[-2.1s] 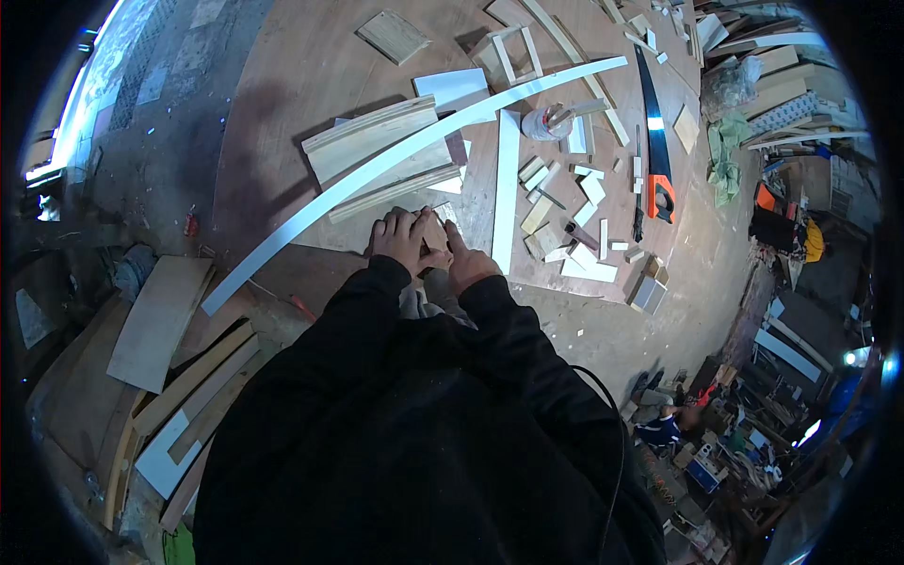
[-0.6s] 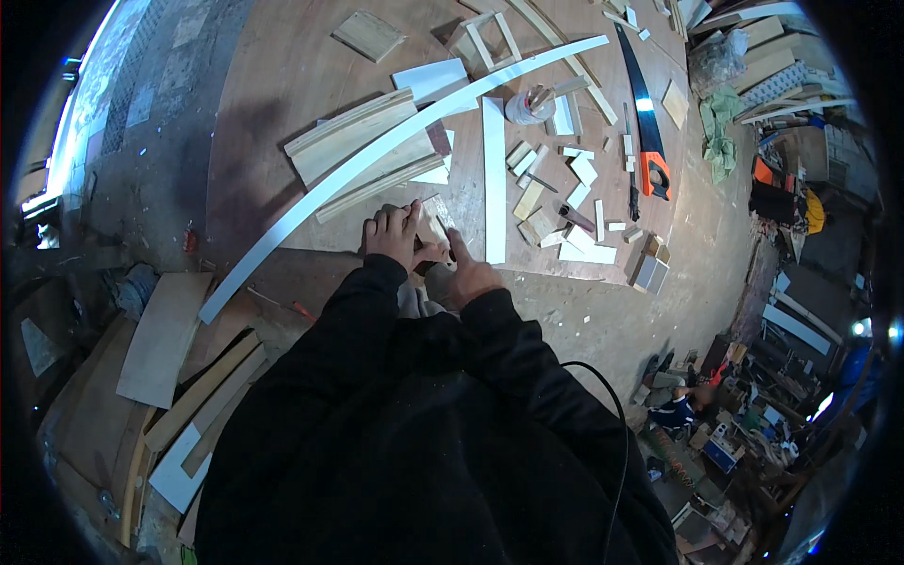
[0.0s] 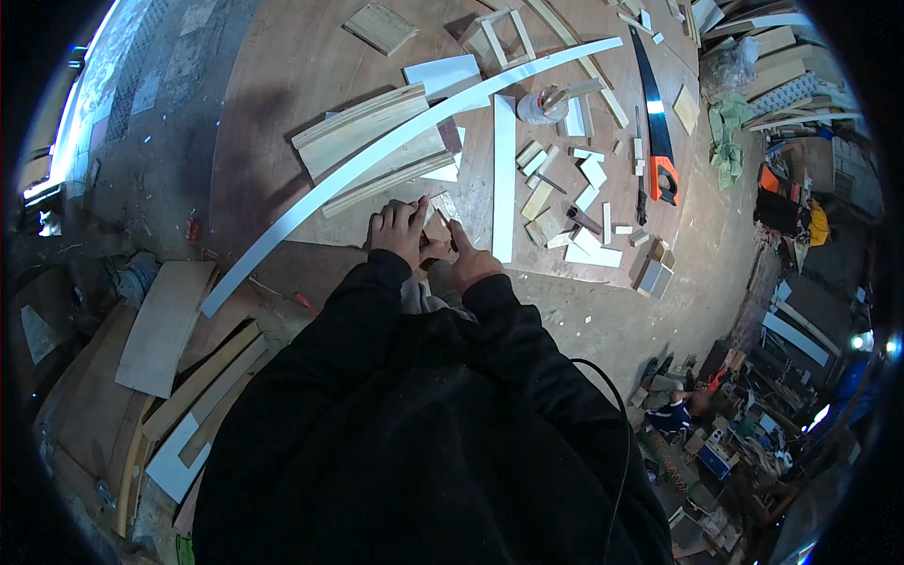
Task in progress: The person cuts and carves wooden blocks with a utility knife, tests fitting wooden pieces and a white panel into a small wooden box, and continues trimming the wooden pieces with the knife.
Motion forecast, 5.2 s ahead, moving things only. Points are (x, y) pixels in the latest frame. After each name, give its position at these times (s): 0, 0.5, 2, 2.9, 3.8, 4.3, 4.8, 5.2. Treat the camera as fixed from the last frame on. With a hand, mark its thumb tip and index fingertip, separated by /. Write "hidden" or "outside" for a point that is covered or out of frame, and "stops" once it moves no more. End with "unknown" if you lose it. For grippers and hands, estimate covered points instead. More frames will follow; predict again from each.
red utility knife: (446, 220) (446, 222) (456, 254) (468, 259) (467, 242) (467, 246) (466, 250) (476, 246)
left hand: (439, 246)/(426, 198) (440, 247)/(427, 198) (436, 247)/(428, 197) (443, 244)/(427, 192) (449, 241)/(449, 189) stops
right hand: (452, 259)/(454, 222) (454, 261)/(454, 224) (470, 294)/(466, 255) (475, 287)/(477, 248) (480, 263)/(471, 228) (472, 255)/(461, 217) (485, 282)/(472, 241) (490, 278)/(483, 237)

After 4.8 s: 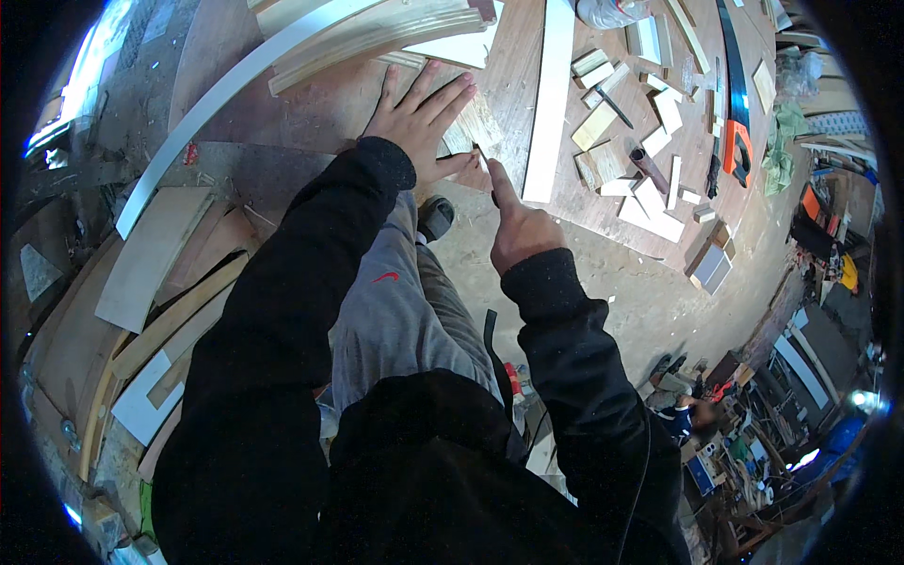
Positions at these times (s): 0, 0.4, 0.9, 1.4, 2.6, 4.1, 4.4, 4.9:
red utility knife: (489, 174) (505, 167) (488, 155) (486, 156) (501, 152) (487, 153) stops
right hand: (509, 223)/(500, 162) (518, 217)/(516, 155) (501, 195)/(495, 140) (504, 198)/(496, 142) (513, 192)/(511, 137) (498, 192)/(496, 137) (505, 196)/(495, 142) (499, 191)/(495, 136)

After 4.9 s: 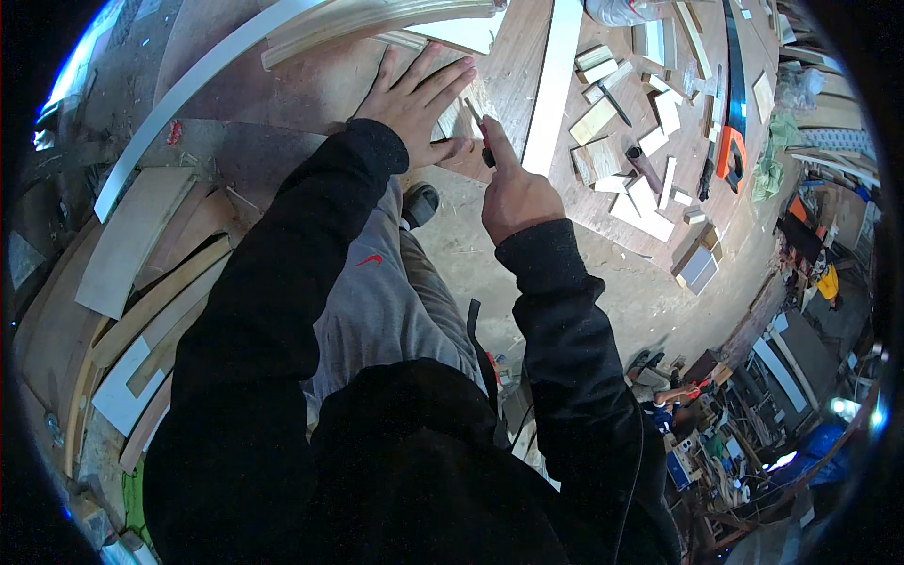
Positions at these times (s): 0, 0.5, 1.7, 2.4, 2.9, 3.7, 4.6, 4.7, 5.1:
small square plywood piece: hidden hidden (463, 113) (449, 114) (440, 114) outside hidden hidden hidden
red utility knife: (484, 140) (481, 140) (486, 169) (475, 164) (468, 161) (562, 169) (809, 303) (813, 309) hidden
right hand: (494, 180)/(494, 124) (492, 180)/(488, 125) (500, 213)/(499, 153) (476, 191)/(478, 181) (467, 182)/(464, 148) (555, 211)/(563, 156) (790, 339)/(823, 272) (795, 344)/(826, 276) unknown

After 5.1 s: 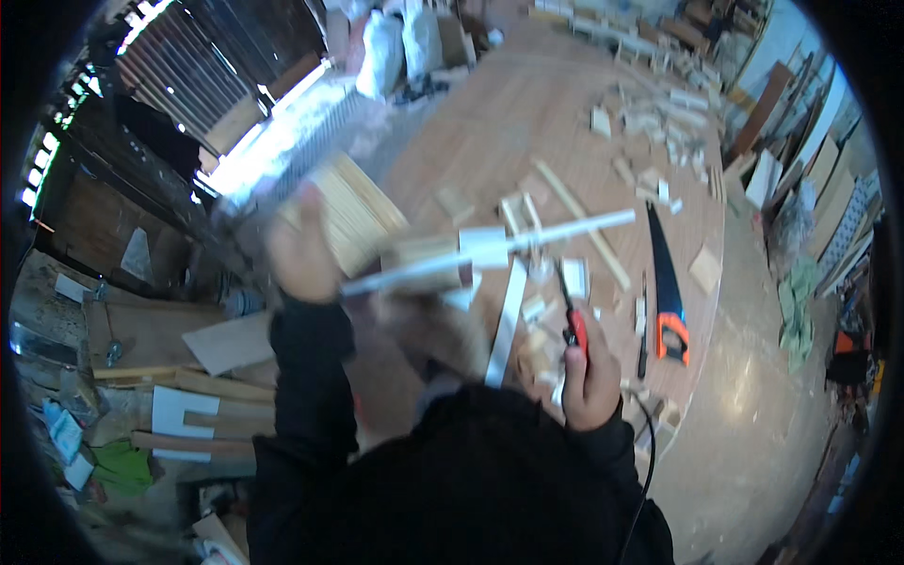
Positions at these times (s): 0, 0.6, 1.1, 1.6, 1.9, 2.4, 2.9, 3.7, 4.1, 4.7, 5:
small square plywood piece: (347, 216) (434, 263) (468, 275) (459, 280) (456, 274) (428, 257) (434, 262) (441, 267) (447, 268) (450, 269) (454, 272)
red utility knife: (575, 325) (498, 331) (513, 326) (503, 327) (497, 320) (478, 324) (481, 310) stops
left hand: (301, 194)/(327, 208) (388, 241)/(419, 251) (435, 264)/(443, 283) (438, 271)/(440, 288) (444, 269)/(439, 275) (408, 251)/(412, 259) (403, 256)/(414, 271) (419, 261)/(425, 270) (423, 262)/(428, 273) (420, 267)/(429, 281) (420, 266)/(431, 284)
right hand: (572, 347)/(574, 308) (495, 347)/(488, 309) (512, 346)/(507, 309) (502, 346)/(499, 309) (499, 340)/(497, 309) (481, 343)/(485, 322) (484, 333)/(488, 299) (486, 333)/(489, 306) stops

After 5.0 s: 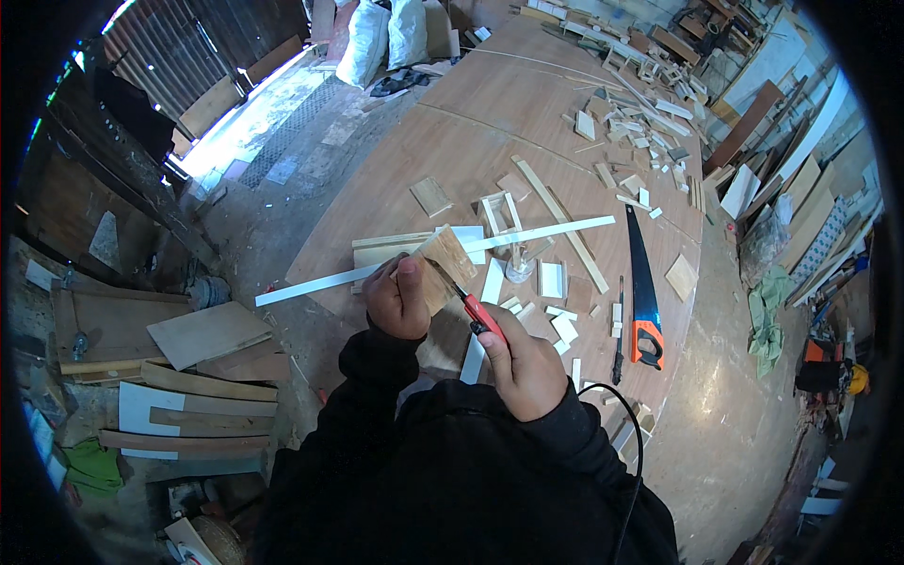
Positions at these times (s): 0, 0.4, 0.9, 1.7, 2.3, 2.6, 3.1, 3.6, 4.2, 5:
small square plywood piece: (445, 266) (429, 252) (405, 297) (431, 334) (375, 323) (344, 320) (335, 306) (348, 247) (369, 253) (396, 286)
red utility knife: (477, 312) (465, 303) (541, 291) (503, 294) (457, 289) (451, 342) stops
left hand: (409, 259)/(419, 277) (410, 250)/(408, 258) (432, 317)/(388, 289) (411, 302)/(414, 304) (354, 289)/(371, 299) (326, 295)/(332, 302) (322, 280)/(326, 287) (328, 214)/(345, 238) (349, 206)/(369, 244) (378, 239)/(400, 246)
right hand: (483, 336)/(485, 307) (471, 330)/(477, 298) (518, 312)/(522, 284) (449, 311)/(446, 321) (391, 297)/(393, 308) (435, 342)/(436, 331) (396, 314)/(400, 309) (367, 207)/(371, 226) (395, 203)/(393, 229) (414, 237)/(408, 252)

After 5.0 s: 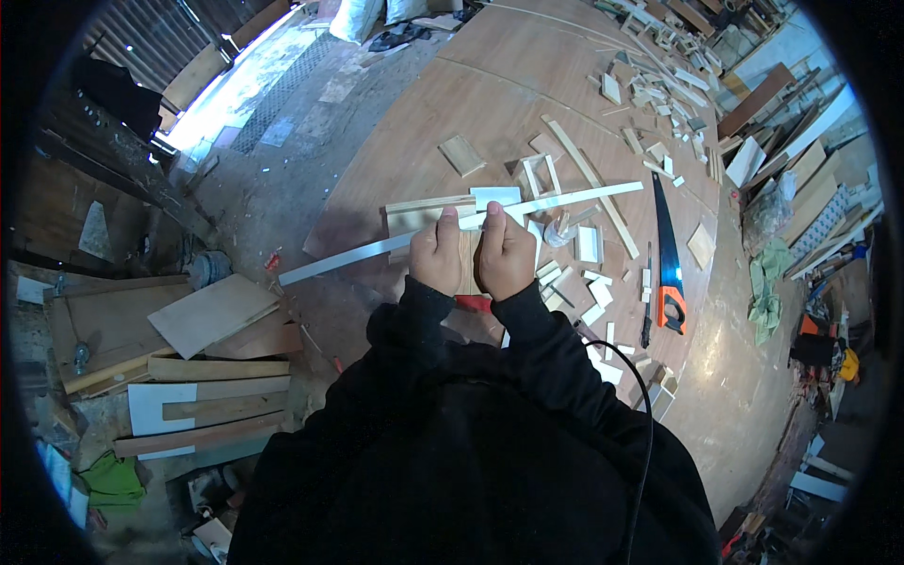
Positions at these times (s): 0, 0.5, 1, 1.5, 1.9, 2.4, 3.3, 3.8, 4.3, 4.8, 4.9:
small square plywood piece: (468, 261) (466, 303) (422, 318) (430, 301) stops
red utility knife: (473, 302) (473, 302) (461, 304) (475, 315) (465, 319) (467, 316) (464, 314) (481, 327) (469, 315) (465, 310) hidden
left hand: (448, 209)/(466, 216) (444, 277)/(447, 289) (416, 315)/(411, 317) (439, 322)/(413, 290) stops
right hand: (491, 208)/(478, 223) (500, 248)/(482, 265) (474, 308)/(470, 288) (472, 313)/(468, 298) (458, 318)/(453, 303) (454, 317)/(451, 301) (441, 328)/(436, 299) (458, 338)/(446, 301) (446, 325)/(437, 295) (443, 324)/(436, 296) (437, 319)/(433, 293)

